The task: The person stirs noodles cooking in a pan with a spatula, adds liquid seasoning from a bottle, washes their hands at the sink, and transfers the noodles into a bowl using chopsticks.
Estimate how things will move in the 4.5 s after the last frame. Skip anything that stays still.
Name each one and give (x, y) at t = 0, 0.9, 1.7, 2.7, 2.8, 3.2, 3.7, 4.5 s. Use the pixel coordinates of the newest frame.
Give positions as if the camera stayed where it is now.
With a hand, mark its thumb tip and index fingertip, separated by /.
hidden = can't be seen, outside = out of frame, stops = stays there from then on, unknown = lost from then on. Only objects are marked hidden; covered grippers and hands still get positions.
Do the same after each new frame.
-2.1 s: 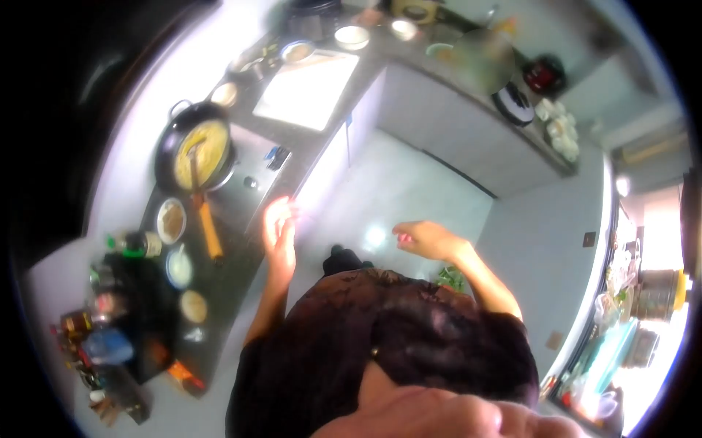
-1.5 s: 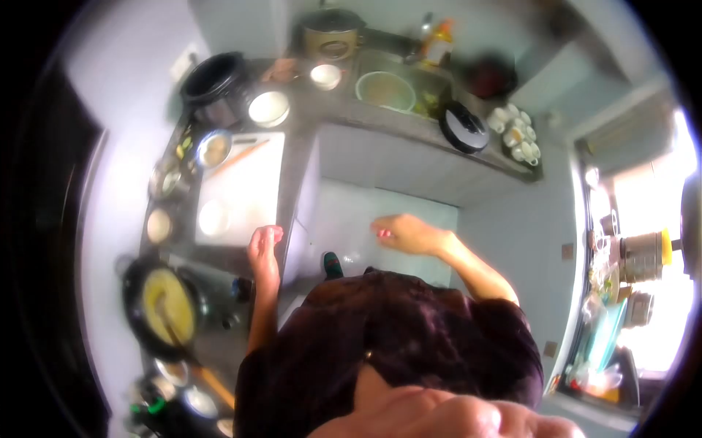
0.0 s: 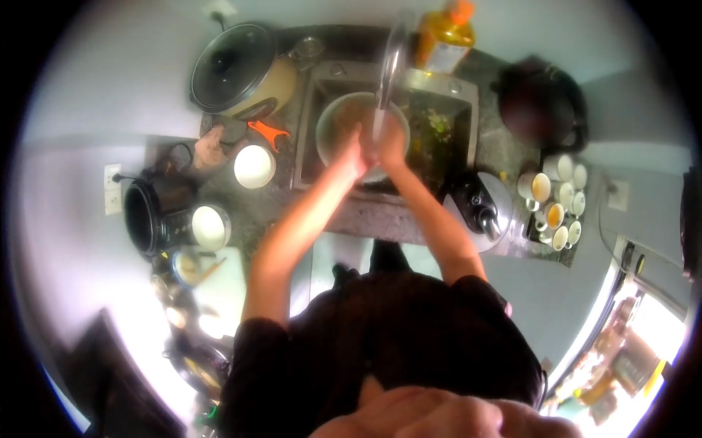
metal spatula with wooden handle: (213, 387) (213, 387) (213, 387) (216, 389) (215, 380) (206, 366) (189, 340) (190, 342)
left hand: (361, 124)/(371, 130) (372, 151)/(372, 148) (316, 320)/(315, 312) (310, 412)/(307, 410) (303, 415)/(301, 412) (283, 420)/(282, 416) (249, 428)/(247, 420) (250, 427)/(249, 421)
right hand: (372, 125)/(375, 119) (396, 94)/(397, 94) (319, 254)/(315, 244) (244, 431)/(242, 434) (238, 424)/(236, 426) (210, 410)/(210, 410) (189, 393)/(188, 390) (189, 396)/(187, 391)

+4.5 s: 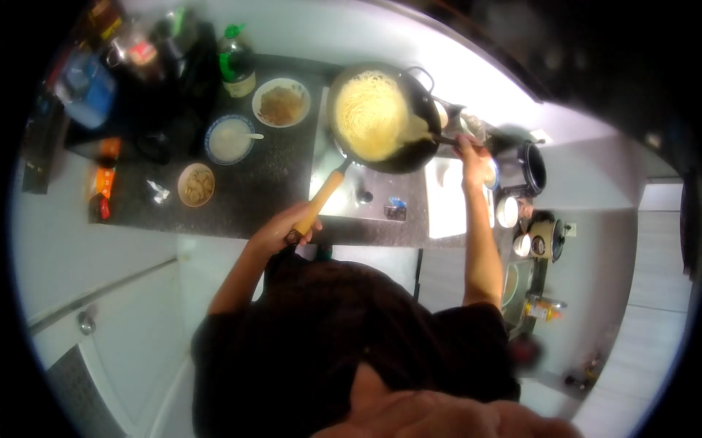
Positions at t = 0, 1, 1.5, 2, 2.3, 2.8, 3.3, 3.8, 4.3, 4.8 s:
metal spatula with wooden handle: (439, 139) (445, 156) (444, 147) (411, 141) (390, 156) (448, 155) (442, 141) (444, 143) (410, 139) (382, 153)
left hand: (307, 208)/(319, 208) (313, 207)/(322, 207) (316, 209)/(324, 208) (316, 209)/(323, 210) (315, 210)/(322, 211) (313, 209)/(322, 208) (312, 208)/(321, 207) (312, 209)/(321, 206) (311, 208)/(321, 208) (303, 222)/(313, 222)
right hand: (462, 139)/(461, 137) (465, 152)/(468, 143) (469, 144)/(471, 138) (427, 143)/(417, 132) (406, 196)/(390, 186) (462, 153)/(462, 147) (457, 142)/(458, 132) (461, 134)/(459, 131) (410, 156)/(397, 140) (382, 199)/(388, 189)

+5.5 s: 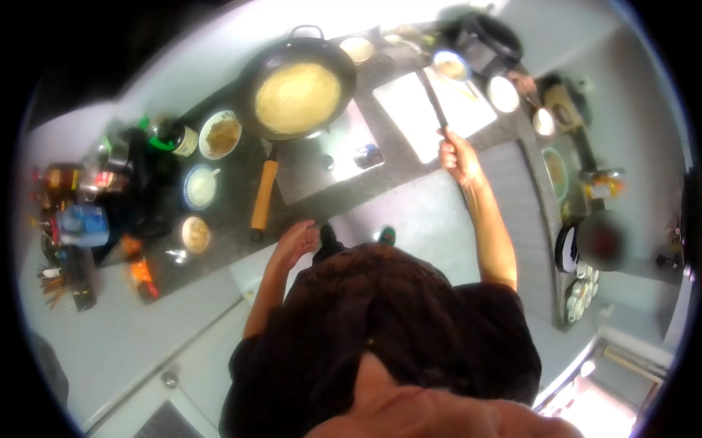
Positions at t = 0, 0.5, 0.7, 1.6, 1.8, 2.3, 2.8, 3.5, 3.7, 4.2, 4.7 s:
metal spatula with wooden handle: (434, 103) (460, 111) (455, 107) (440, 105) stops
large white bowl with blue pattern: (502, 94) (502, 94) (502, 94) (501, 96) (497, 101) (571, 144) (534, 116) (470, 167) (455, 189) (393, 234) (318, 254)
pair of long wooden chopsticks: hidden hidden (472, 91) (472, 91) (472, 91) (472, 91) (472, 91) (459, 89) (452, 87) (459, 94) (451, 114)
left hand: (304, 227)/(311, 223) (372, 228)/(376, 226) (379, 214)/(382, 213) (419, 166)/(417, 167) (450, 163)/(446, 165) (482, 141)/(478, 144) (523, 134)/(510, 127) (470, 185)/(449, 180) (456, 209)/(436, 203) (392, 256)/(380, 247) (322, 274)/(319, 267)
right hand: (449, 131)/(440, 134) (477, 137)/(471, 141) (466, 130)/(465, 136) (499, 104)/(501, 110) (498, 113)/(505, 110) (567, 153)/(561, 147) (542, 131)/(532, 127) (470, 103)/(466, 93) (468, 97)/(462, 90) (469, 107)/(463, 99) (467, 109)/(447, 112)

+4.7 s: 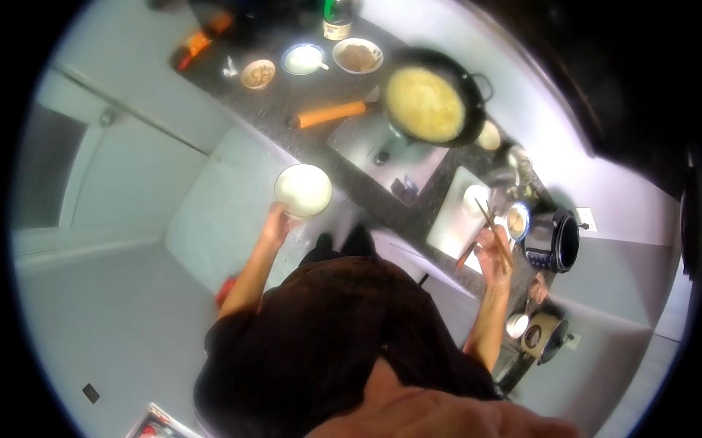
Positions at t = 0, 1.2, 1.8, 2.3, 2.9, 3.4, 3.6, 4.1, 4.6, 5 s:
large white bowl with blue pattern: (303, 191) (309, 88) (308, 89) (309, 89) (320, 80) (327, 71) (333, 62) (370, 58) (381, 66) (364, 65)
pair of long wooden chopsticks: (494, 231) (445, 147) (458, 122) (461, 112) (442, 105) (432, 105) (430, 97) (481, 97) (510, 117) (517, 103)
left hand: (286, 204)/(289, 199) (292, 95)/(298, 97) (281, 106)/(287, 113) (294, 100)/(299, 102) (297, 89)/(304, 88) (302, 72)/(311, 75) (309, 60)/(317, 64) (345, 48)/(352, 60) (357, 54)/(363, 67) (340, 54)/(345, 66)
right hand: (509, 238)/(495, 225) (462, 142)/(456, 142) (458, 113)/(459, 115) (479, 102)/(475, 104) (446, 98)/(443, 98) (444, 102)/(438, 100) (447, 98)/(441, 94) (500, 108)/(493, 104) (518, 123)/(516, 122) (533, 110)/(526, 104)

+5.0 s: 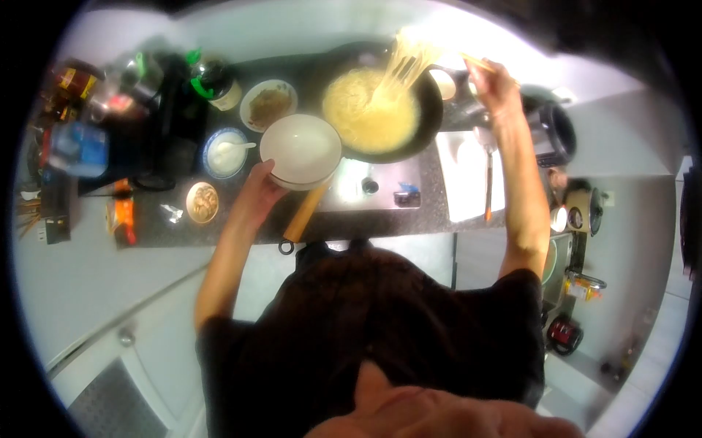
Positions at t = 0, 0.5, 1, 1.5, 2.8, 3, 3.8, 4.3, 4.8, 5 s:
large white bowl with blue pattern: (301, 151) (319, 134) (350, 116) (379, 135) (375, 82) (324, 85) (266, 197) (272, 189) (271, 182) (273, 180)
pair of long wooden chopsticks: (465, 59) (495, 9) (483, 46) (502, 98) (512, 145) (483, 146) (418, 86) (388, 110) (427, 111) (419, 112)
left hand: (269, 161)/(279, 157) (292, 137)/(301, 136) (323, 136)/(325, 118) (346, 145)/(349, 125) (373, 104)/(373, 65) (313, 82)/(291, 65) (245, 207)/(256, 199) (258, 206)/(264, 196) (258, 200)/(266, 189) (259, 198)/(265, 187)
right hand: (490, 64)/(479, 61) (536, 17)/(528, 12) (497, 40)/(479, 41) (544, 89)/(529, 86) (541, 147)/(531, 143) (502, 139)/(489, 137) (426, 80)/(421, 78) (386, 120)/(386, 116) (430, 115)/(429, 118) (422, 118)/(424, 114)

